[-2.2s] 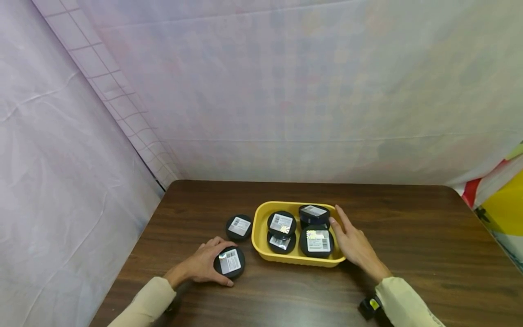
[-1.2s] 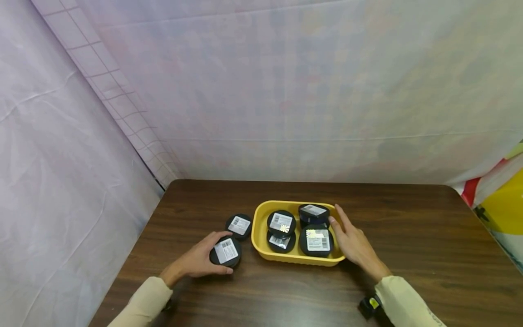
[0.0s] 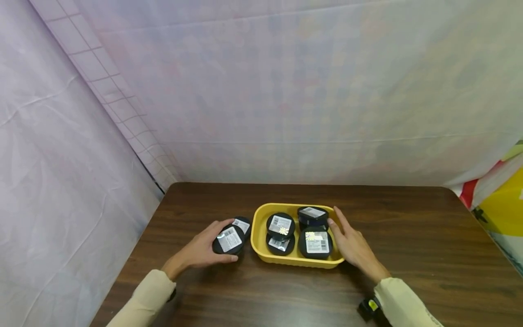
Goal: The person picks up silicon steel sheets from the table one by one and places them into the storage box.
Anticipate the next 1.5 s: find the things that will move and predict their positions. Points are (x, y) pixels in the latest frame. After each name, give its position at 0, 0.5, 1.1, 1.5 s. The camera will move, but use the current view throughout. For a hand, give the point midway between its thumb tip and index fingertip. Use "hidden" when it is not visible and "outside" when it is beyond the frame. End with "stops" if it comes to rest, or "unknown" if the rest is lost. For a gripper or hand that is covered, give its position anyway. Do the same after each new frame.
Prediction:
black round labeled sheet roll: (229, 241) (236, 236) (244, 232) (250, 230)
left hand: (244, 236) (252, 233) (259, 229) (265, 227)

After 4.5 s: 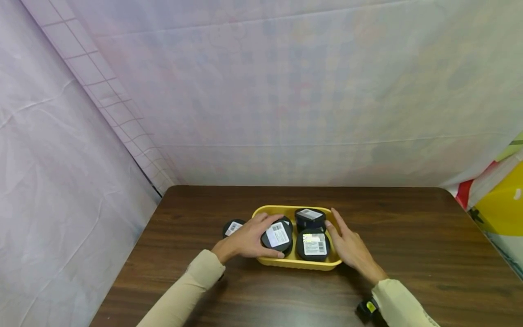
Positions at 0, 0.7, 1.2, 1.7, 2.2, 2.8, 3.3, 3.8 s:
left hand: (290, 233) (290, 234) (291, 235) (291, 234) (289, 232) (287, 230) (282, 227) unknown

